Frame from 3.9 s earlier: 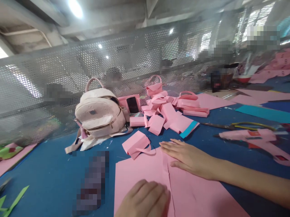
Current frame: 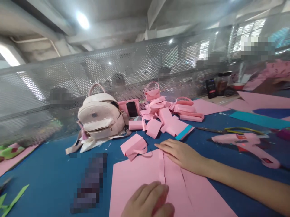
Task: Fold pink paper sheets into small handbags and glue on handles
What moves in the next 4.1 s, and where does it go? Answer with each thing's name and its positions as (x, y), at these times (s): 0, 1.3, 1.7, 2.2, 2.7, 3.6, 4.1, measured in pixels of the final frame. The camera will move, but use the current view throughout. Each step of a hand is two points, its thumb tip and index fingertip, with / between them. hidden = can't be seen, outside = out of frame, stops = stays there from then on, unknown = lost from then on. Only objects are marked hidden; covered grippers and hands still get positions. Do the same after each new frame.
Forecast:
wide pink paper piece: (174, 184) (175, 200) (177, 207) (161, 179) (151, 165) (155, 179) (154, 180)
right hand: (167, 152)/(155, 147) (153, 161)/(156, 166) (150, 168)/(162, 174) (159, 142)/(166, 148) (158, 153)/(159, 158) (175, 181)/(178, 188) (170, 181)/(176, 186)

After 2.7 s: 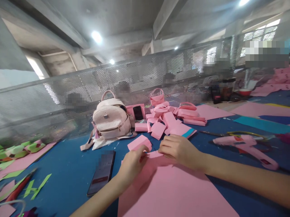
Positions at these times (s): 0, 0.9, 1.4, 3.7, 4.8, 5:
wide pink paper piece: (155, 160) (158, 173) (157, 174) (151, 176) (156, 172) (156, 170)
left hand: (144, 155)/(150, 154) (148, 178)/(147, 187) (145, 175)/(146, 184) (145, 199)/(155, 190) (163, 185)/(168, 183) (165, 183)/(169, 180)
right hand: (161, 149)/(162, 154) (176, 176)/(179, 182) (171, 175)/(177, 180) (166, 176)/(165, 183) (171, 178)/(176, 181) (170, 178)/(175, 182)

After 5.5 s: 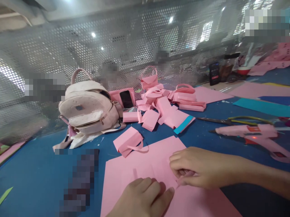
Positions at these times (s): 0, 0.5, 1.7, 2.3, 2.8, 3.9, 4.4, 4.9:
wide pink paper piece: (152, 173) (153, 172) (160, 164) (160, 179) (152, 188) outside (169, 210) (164, 200)
left hand: (168, 202)/(172, 189) (174, 206)/(176, 186) (179, 193)/(200, 177) outside/(175, 199) outside/(130, 216) (180, 206)/(169, 183) (150, 168)/(144, 176) (147, 174)/(145, 187)
right hand: (182, 182)/(187, 179) (182, 179)/(190, 179) (197, 164)/(200, 172) (186, 169)/(190, 176) (185, 172)/(189, 177) (155, 185)/(154, 164) (143, 175)/(150, 178) (145, 177)/(153, 186)

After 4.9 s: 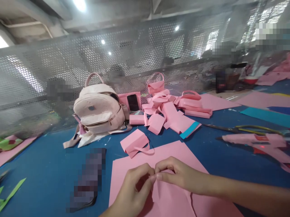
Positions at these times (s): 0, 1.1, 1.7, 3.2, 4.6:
wide pink paper piece: (172, 199) (166, 186) (166, 180) (166, 179) (160, 168)
narrow pink paper strip: hidden hidden (148, 172) (148, 172) (143, 167)
left hand: (156, 174)/(152, 187) (153, 168)/(144, 177) (155, 171)/(150, 178) (153, 176)/(153, 181) (149, 165)/(142, 172)
right hand: (153, 176)/(161, 186) (154, 172)/(160, 171) (154, 168)/(164, 167) (156, 163)/(165, 167) (154, 160)/(151, 156)

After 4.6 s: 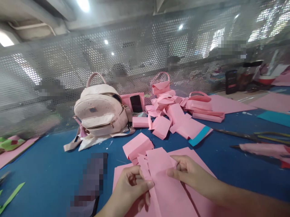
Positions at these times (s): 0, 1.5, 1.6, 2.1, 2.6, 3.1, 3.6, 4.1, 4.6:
wide pink paper piece: (169, 184) (169, 182) (170, 182) (167, 179) (168, 178) (167, 177) (169, 177) (168, 174) (167, 173)
left hand: (156, 180)/(147, 187) (162, 188)/(153, 188) (163, 190)/(152, 192) (165, 197)/(159, 195) (165, 195)/(157, 196) (169, 201)/(158, 200) (168, 201)/(159, 200) (169, 203)/(157, 202) (168, 200)/(156, 201)
right hand: (162, 174)/(157, 166) (163, 175)/(168, 178) (162, 176)/(168, 179) (165, 186)/(163, 182) (164, 180)/(161, 178) (165, 186)/(159, 181) (165, 186)/(156, 179) (165, 186)/(159, 182) (165, 187)/(157, 177)

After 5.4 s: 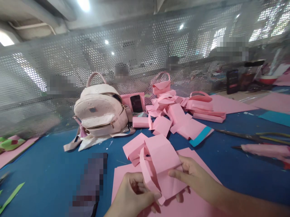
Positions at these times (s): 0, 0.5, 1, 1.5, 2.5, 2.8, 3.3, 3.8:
wide pink paper piece: (165, 164) (168, 144) (167, 150) (195, 164) stops
narrow pink paper strip: (146, 172) (145, 174) (142, 177) (132, 157) outside outside (170, 203) (174, 205)
left hand: (167, 194)/(160, 197) (168, 203)/(164, 206) (157, 184)/(153, 208) (130, 156)/(130, 161) unknown
right hand: (162, 172)/(158, 166) (165, 158)/(163, 156) (175, 164)/(169, 143) (220, 175)/(207, 165) outside outside (189, 200)/(203, 199) outside/(178, 206)

